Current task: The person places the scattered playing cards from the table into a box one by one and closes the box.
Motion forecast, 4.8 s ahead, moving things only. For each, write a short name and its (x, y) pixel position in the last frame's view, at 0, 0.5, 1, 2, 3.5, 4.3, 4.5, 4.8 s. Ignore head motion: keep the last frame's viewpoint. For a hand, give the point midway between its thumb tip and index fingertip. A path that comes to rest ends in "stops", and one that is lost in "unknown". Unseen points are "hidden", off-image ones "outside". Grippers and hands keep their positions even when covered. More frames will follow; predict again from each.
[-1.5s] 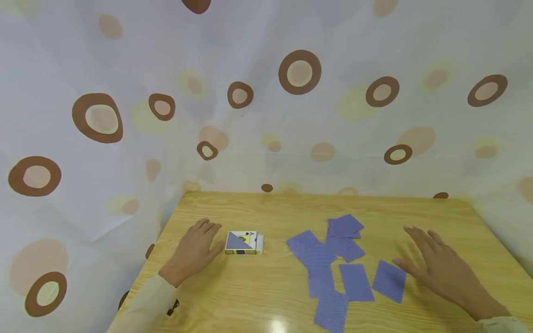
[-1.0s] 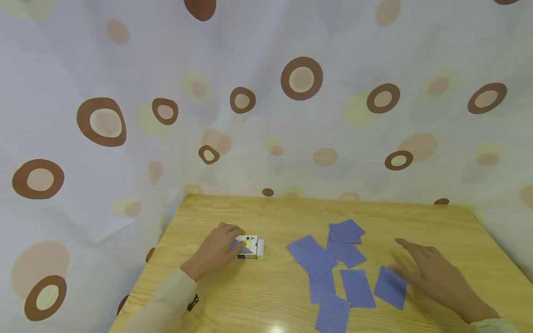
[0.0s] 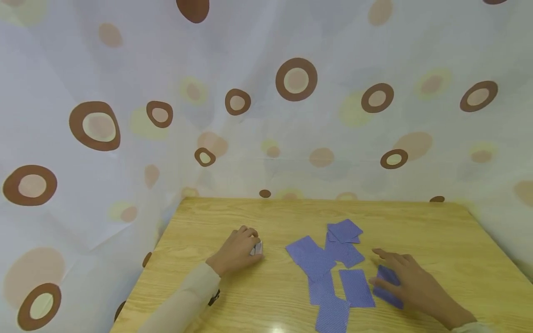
blue-backed playing card: (388, 287) (388, 287) (388, 287) (388, 287) (390, 294) (396, 296) (396, 295) (396, 287)
left hand: (269, 245) (268, 244) (268, 245) (259, 258) (260, 252) (260, 249) stops
right hand: (374, 261) (374, 264) (374, 264) (375, 265) (386, 283) (396, 291) (396, 290) (389, 281)

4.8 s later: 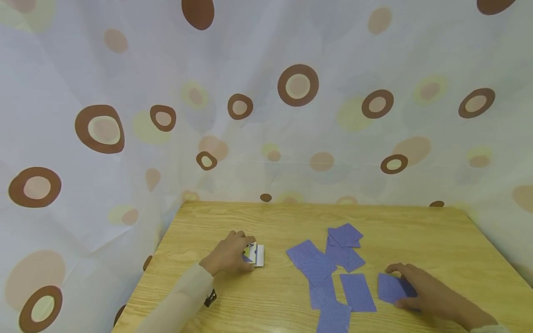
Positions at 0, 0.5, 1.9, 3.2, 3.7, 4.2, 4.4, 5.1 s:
white and blue playing card box: (247, 254) (248, 252) (252, 254) (255, 256) stops
blue-backed playing card: (397, 290) (398, 296) (386, 278) (370, 272) (363, 270) (357, 267) (354, 265) (343, 262)
left hand: (262, 251) (263, 249) (267, 251) (271, 253) stops
right hand: (390, 285) (394, 292) (389, 278) (373, 271) (366, 268) (360, 266) (358, 264) (347, 260)

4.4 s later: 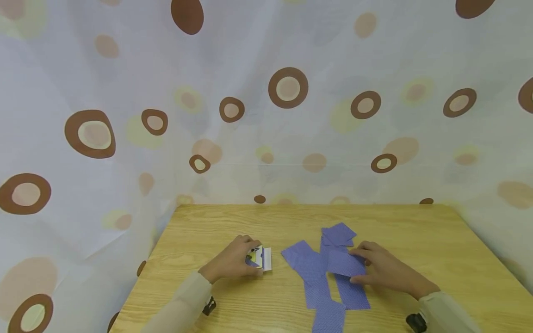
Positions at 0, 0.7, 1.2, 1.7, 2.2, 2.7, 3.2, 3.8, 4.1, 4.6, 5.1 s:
blue-backed playing card: (347, 264) (337, 261) (329, 260) (322, 258) (316, 257) (311, 257) (305, 256) (299, 256) (295, 256) (288, 258) (284, 261)
right hand: (351, 262) (341, 259) (334, 258) (328, 256) (322, 255) (317, 255) (310, 254) (304, 253) (300, 254) (294, 256) (291, 258)

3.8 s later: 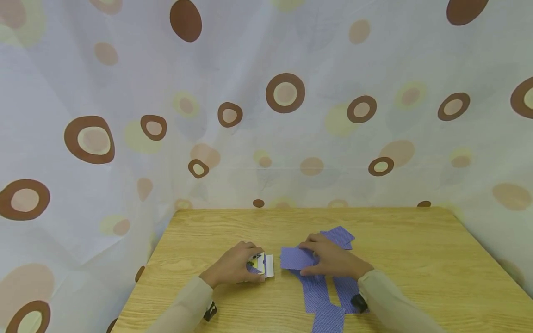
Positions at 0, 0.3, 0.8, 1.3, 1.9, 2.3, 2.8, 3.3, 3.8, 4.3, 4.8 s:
blue-backed playing card: (298, 259) (294, 260) (287, 261) (283, 264) (281, 264) (278, 263) (274, 262) (272, 262) stops
right hand: (303, 257) (298, 257) (293, 260) (290, 261) (287, 261) (283, 260) (277, 260) stops

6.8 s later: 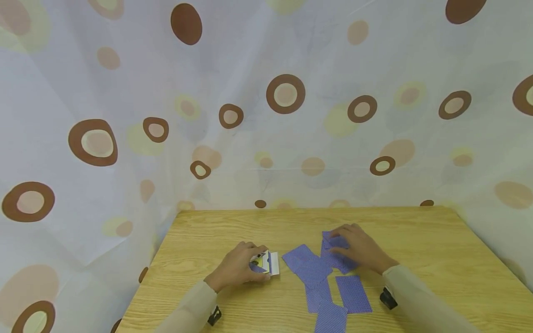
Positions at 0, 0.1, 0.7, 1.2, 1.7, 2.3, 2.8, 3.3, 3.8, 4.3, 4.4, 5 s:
right hand: (334, 240) (336, 240) (344, 236) (345, 237) (342, 236) (344, 242) (347, 242) (347, 241) (349, 240) (349, 243) (348, 243) (345, 246)

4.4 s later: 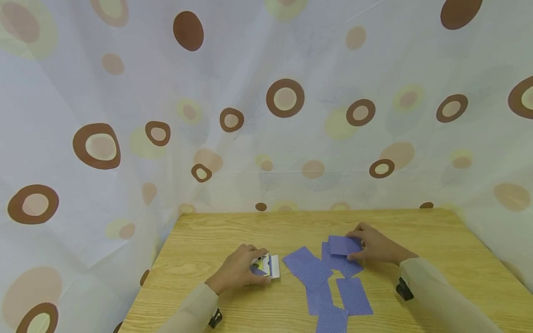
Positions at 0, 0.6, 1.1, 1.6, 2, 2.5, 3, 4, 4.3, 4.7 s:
blue-backed playing card: (346, 245) (343, 249) (338, 253) (335, 254) (332, 255) (329, 256) (324, 257) (315, 257) (313, 257) (309, 257)
right hand: (349, 245) (346, 248) (342, 250) (338, 252) (335, 253) (333, 253) (328, 254) (319, 255) (317, 255) (313, 256)

